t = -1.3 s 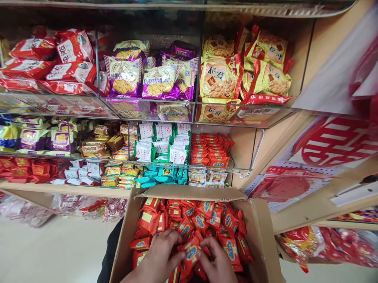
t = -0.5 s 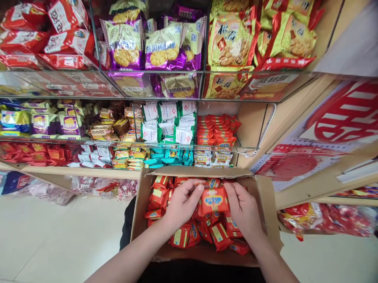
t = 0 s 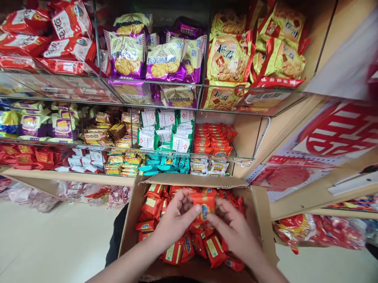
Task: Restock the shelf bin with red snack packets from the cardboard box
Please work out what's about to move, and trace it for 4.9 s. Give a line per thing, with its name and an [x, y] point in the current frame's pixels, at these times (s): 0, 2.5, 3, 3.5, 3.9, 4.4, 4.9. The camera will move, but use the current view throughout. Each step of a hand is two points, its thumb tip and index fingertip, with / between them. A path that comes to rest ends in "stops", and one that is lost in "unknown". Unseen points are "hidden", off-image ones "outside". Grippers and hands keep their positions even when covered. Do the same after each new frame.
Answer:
red snack packet: hidden hidden hidden [206, 237] [207, 208] [209, 205] [204, 212]
left hand: [201, 205]/[198, 196] [209, 160]/[221, 154] [177, 250]/[189, 240] [195, 242]/[198, 220] [212, 212]/[204, 197] [202, 204]/[198, 194] [195, 207]/[193, 210]
right hand: [211, 212]/[206, 202] [230, 145]/[228, 142] [210, 242]/[201, 236] [212, 239]/[204, 218] [217, 201]/[217, 194] [218, 205]/[219, 199] [213, 213]/[209, 199]

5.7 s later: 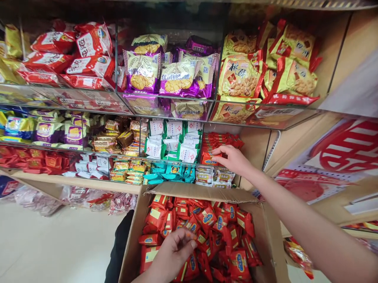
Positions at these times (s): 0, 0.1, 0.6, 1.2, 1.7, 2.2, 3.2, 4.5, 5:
left hand: [199, 242]/[195, 246] [201, 245]/[197, 249] [196, 230]/[202, 230] [216, 159]/[213, 161] [213, 158]/[211, 160] [218, 158]/[215, 156] [213, 156]/[212, 159] [211, 161]/[209, 163] [209, 160]/[209, 162]
right hand: [213, 158]/[212, 157] [213, 159]/[213, 158] [220, 159]/[217, 153] [227, 160]/[225, 155] [224, 165]/[222, 152] [234, 161]/[231, 156] [225, 162]/[225, 154] [209, 124]/[208, 123] [219, 136]/[219, 133]

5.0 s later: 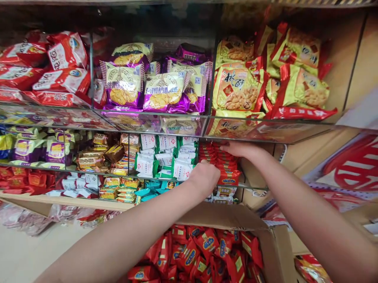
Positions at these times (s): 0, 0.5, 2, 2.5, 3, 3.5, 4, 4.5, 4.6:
red snack packet: hidden hidden hidden hidden hidden [228, 263] [218, 282] [238, 158] [238, 160]
left hand: [209, 178]/[208, 179] [214, 171]/[214, 174] unknown
right hand: [219, 148]/[219, 145] [236, 178]/[235, 174] [229, 154]/[223, 156] [227, 277]/[215, 263] [251, 282]/[235, 258] [241, 263]/[239, 244] outside [244, 159]/[243, 159] [242, 164]/[242, 161]

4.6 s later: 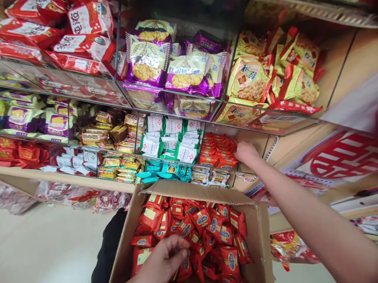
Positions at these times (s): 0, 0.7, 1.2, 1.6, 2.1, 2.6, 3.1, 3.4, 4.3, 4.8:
red snack packet: hidden hidden hidden hidden hidden hidden [209, 229] [215, 222] [211, 229] [207, 231]
left hand: [191, 251]/[189, 253] [184, 266]/[188, 266] [179, 252]/[185, 252] [158, 244]/[167, 244] [162, 251]/[168, 257] [169, 274]/[176, 277] [214, 240]/[208, 217] [215, 221]/[214, 213] [192, 206]/[188, 215] [202, 217]/[197, 223]
right hand: [237, 153]/[237, 151] [238, 153]/[235, 151] [238, 152]/[236, 150] [236, 148]/[239, 147] [198, 262]/[196, 261] outside/[175, 268] [217, 218]/[212, 225] [228, 209]/[223, 221] [225, 217]/[217, 226] [223, 225]/[213, 222]

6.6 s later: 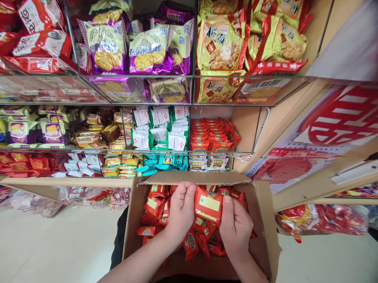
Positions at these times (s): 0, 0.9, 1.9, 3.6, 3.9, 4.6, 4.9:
red snack packet: [209, 206] [202, 198] [231, 140] hidden hidden hidden hidden
left hand: [194, 185]/[197, 193] [196, 192]/[191, 186] [181, 207]/[181, 191] unknown
right hand: [226, 201]/[219, 209] [217, 212]/[218, 197] [232, 143]/[233, 138] [211, 208]/[199, 194] [206, 215]/[201, 198] [228, 191]/[222, 192] [224, 194]/[221, 194]

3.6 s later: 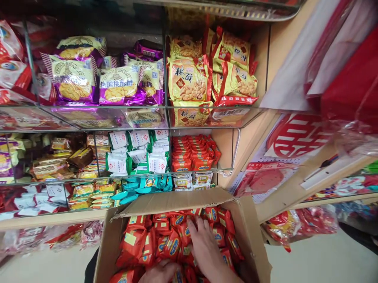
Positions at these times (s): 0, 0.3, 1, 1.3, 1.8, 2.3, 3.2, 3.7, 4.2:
red snack packet: hidden hidden [197, 231] [195, 223] [192, 225] [191, 230] [195, 241] [228, 232] [241, 242]
right hand: [200, 235]/[186, 219] [195, 246]/[189, 225] [213, 217]/[208, 218] [210, 221]/[207, 220] [208, 229]/[203, 229] [210, 230]/[203, 232] [212, 228]/[202, 228] [236, 235]/[233, 223] [251, 246]/[243, 235]

